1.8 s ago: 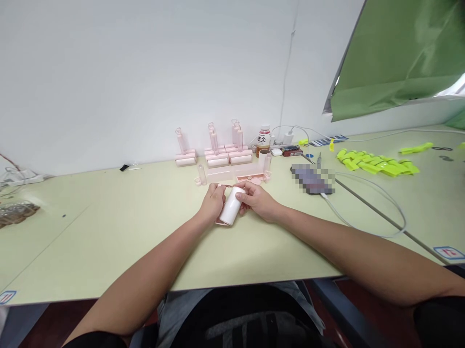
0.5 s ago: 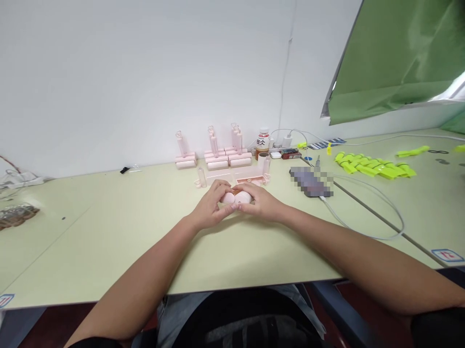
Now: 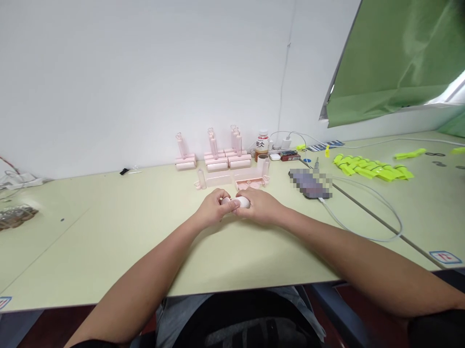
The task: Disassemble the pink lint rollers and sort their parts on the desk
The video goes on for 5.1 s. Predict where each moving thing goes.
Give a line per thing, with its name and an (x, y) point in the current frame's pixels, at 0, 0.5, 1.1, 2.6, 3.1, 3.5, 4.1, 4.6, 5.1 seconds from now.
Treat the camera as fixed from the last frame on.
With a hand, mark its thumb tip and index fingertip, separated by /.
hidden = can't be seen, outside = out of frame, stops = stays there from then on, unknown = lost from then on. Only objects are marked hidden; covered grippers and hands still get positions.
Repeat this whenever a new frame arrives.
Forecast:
left hand: (239, 202)/(229, 204) (243, 204)/(229, 205) (239, 197)/(229, 203) (234, 197)/(228, 192) stops

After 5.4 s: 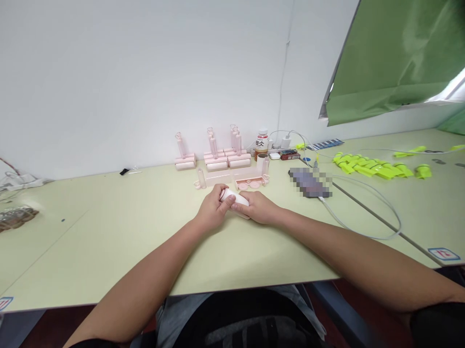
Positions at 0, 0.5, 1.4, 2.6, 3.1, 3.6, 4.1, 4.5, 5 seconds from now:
pink roller frame: (222, 194) (222, 195) (231, 207) hidden (231, 208) (235, 207) (238, 205) (241, 204) (237, 197)
clear pink roller handle: (201, 179) (201, 179) (199, 177) (234, 203) (227, 203) (225, 207) (224, 206) (236, 202) (228, 195)
left hand: (233, 196)/(229, 191) (232, 194)/(229, 191) (206, 180)/(201, 186) (243, 221)/(231, 223) (221, 187)/(212, 195) (217, 188)/(212, 194) (214, 189)/(213, 194) (235, 208)/(237, 199) (229, 201)/(230, 193)
right hand: (230, 205)/(241, 208) (230, 205)/(239, 206) (233, 203)/(237, 201) (232, 208)/(231, 205) (234, 208)/(241, 204) (229, 215)/(224, 204) (227, 207)/(228, 216) (243, 185)/(243, 202) (236, 205)/(233, 190)

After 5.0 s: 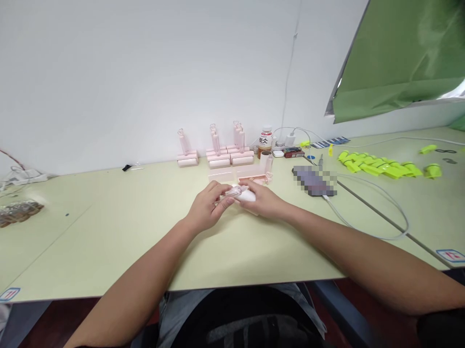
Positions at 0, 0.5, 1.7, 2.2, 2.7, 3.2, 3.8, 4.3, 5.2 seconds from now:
white lint roll: (246, 195) (257, 178) (258, 180) (256, 181) (254, 180) (250, 183) (249, 185) (245, 176) (207, 153)
pink roller frame: (240, 194) (247, 184) (248, 186) (247, 186) (246, 187) (244, 191) (242, 194) (239, 187) (204, 165)
clear pink roller handle: (231, 192) (230, 192) (230, 195) (231, 194) (231, 195) (231, 197) (230, 199) (227, 193) (195, 182)
translucent roller cover: (222, 175) (222, 175) (222, 175) (222, 175) (222, 175) (222, 175) (222, 175) (222, 175) (234, 154)
left hand: (232, 199)/(233, 191) (227, 194)/(231, 192) (232, 199)/(231, 190) (231, 198)/(231, 192) (231, 198)/(231, 194) (231, 200)/(231, 194) (231, 201)/(231, 196) (227, 193)/(228, 191) (205, 177)/(204, 176)
right hand: (238, 202)/(236, 188) (254, 181)/(248, 173) (255, 184)/(250, 173) (254, 184)/(250, 173) (249, 189)/(249, 174) (246, 189)/(246, 180) (244, 192)/(244, 182) (253, 173)/(244, 184) (213, 159)/(211, 150)

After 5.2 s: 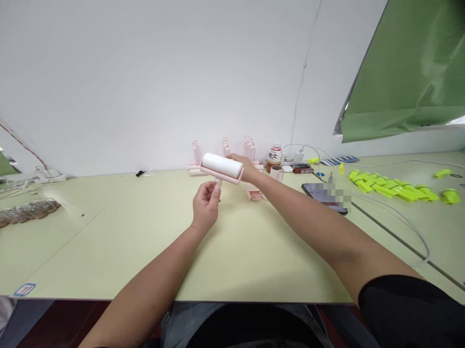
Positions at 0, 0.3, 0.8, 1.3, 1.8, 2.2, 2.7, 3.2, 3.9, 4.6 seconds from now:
white lint roll: (222, 165) (246, 181) (254, 192) (253, 193) (254, 190) hidden hidden hidden hidden hidden
pink roller frame: (220, 176) (240, 189) (248, 197) (249, 200) (253, 198) (242, 211) (204, 183) (203, 179) (201, 174) (196, 174)
clear pink roller handle: (216, 191) (230, 199) (239, 203) (240, 205) (235, 216) (225, 183) (199, 164) (198, 162) (197, 159) (192, 160)
translucent roller cover: (248, 168) (253, 161) (262, 184) (255, 191) (256, 188) (243, 219) (203, 186) (203, 183) (201, 178) (196, 177)
white lint roll: (274, 174) (274, 174) (274, 174) (274, 174) (274, 174) (274, 174) (274, 174) (274, 174) (272, 172) (264, 179)
left hand: (219, 187)/(217, 186) (233, 198)/(232, 196) (238, 206)/(237, 204) (239, 208)/(238, 205) (237, 203)/(239, 198) (232, 195)/(227, 196) (202, 175)/(197, 176) unknown
right hand: (225, 171)/(223, 161) (258, 158)/(254, 151) (262, 183)/(261, 175) (250, 197)/(250, 180) (263, 180)/(256, 183) (251, 190)/(236, 206) (233, 215)/(231, 217) (239, 211)/(237, 211) (270, 173)/(272, 172) (268, 169)/(265, 166)

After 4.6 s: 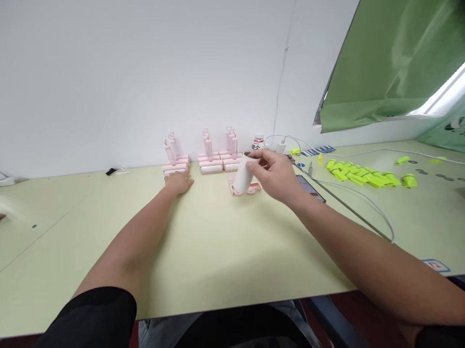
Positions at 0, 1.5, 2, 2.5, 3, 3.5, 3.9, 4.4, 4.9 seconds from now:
white lint roll: (243, 175) (212, 204) (212, 204) (216, 207) (226, 218) (221, 211) (222, 214) (220, 210) (216, 202)
pink round end cap: (239, 192) hidden (236, 209) (231, 199) (237, 199) (231, 204) (232, 206) (229, 203) hidden
left hand: (193, 181)/(188, 174) (217, 211)/(215, 203) (217, 212)/(216, 205) (221, 216)/(221, 207) (230, 228)/(235, 214) (231, 220)/(230, 206) (230, 221)/(231, 211) (230, 217)/(228, 207) (224, 209)/(217, 188)
right hand: (248, 163)/(246, 160) (236, 204)/(233, 194) (238, 211)/(237, 217) (235, 201)/(236, 205) (236, 203)/(230, 196) (231, 207)/(225, 197) (232, 209)/(225, 203) (230, 211)/(225, 195) (241, 201)/(235, 189)

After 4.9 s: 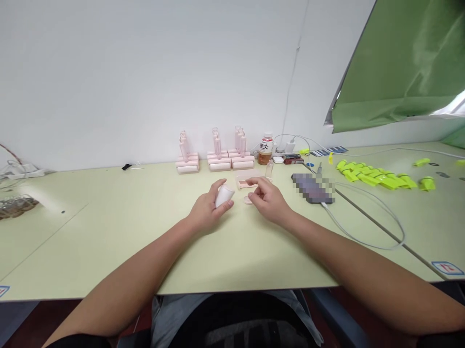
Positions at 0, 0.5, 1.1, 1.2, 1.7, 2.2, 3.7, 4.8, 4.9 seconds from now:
white lint roll: (224, 196) (221, 205) (221, 198) (222, 198) (227, 200) (228, 198) (216, 199) (233, 212) (233, 212)
pink roller frame: (247, 184) (247, 184) (247, 184) (247, 184) (247, 184) (250, 183) (238, 216) (246, 224) (245, 223)
pink round end cap: (248, 200) (247, 203) (238, 201) (239, 198) (242, 196) (240, 192) hidden hidden hidden
left hand: (231, 204)/(225, 184) (213, 187)/(205, 191) (209, 189)/(212, 190) (210, 189)/(214, 190) (232, 208)/(228, 201) (231, 206)/(227, 201) (219, 191)/(213, 186) (243, 210)/(235, 196) (241, 213)/(235, 194)
right hand: (248, 197)/(242, 186) (248, 207)/(245, 206) (238, 204)/(246, 205) (238, 205)/(244, 206) (241, 201)/(246, 202) (246, 200)/(247, 185) (244, 196)/(245, 201) (240, 194)/(248, 199) (240, 193)/(247, 199)

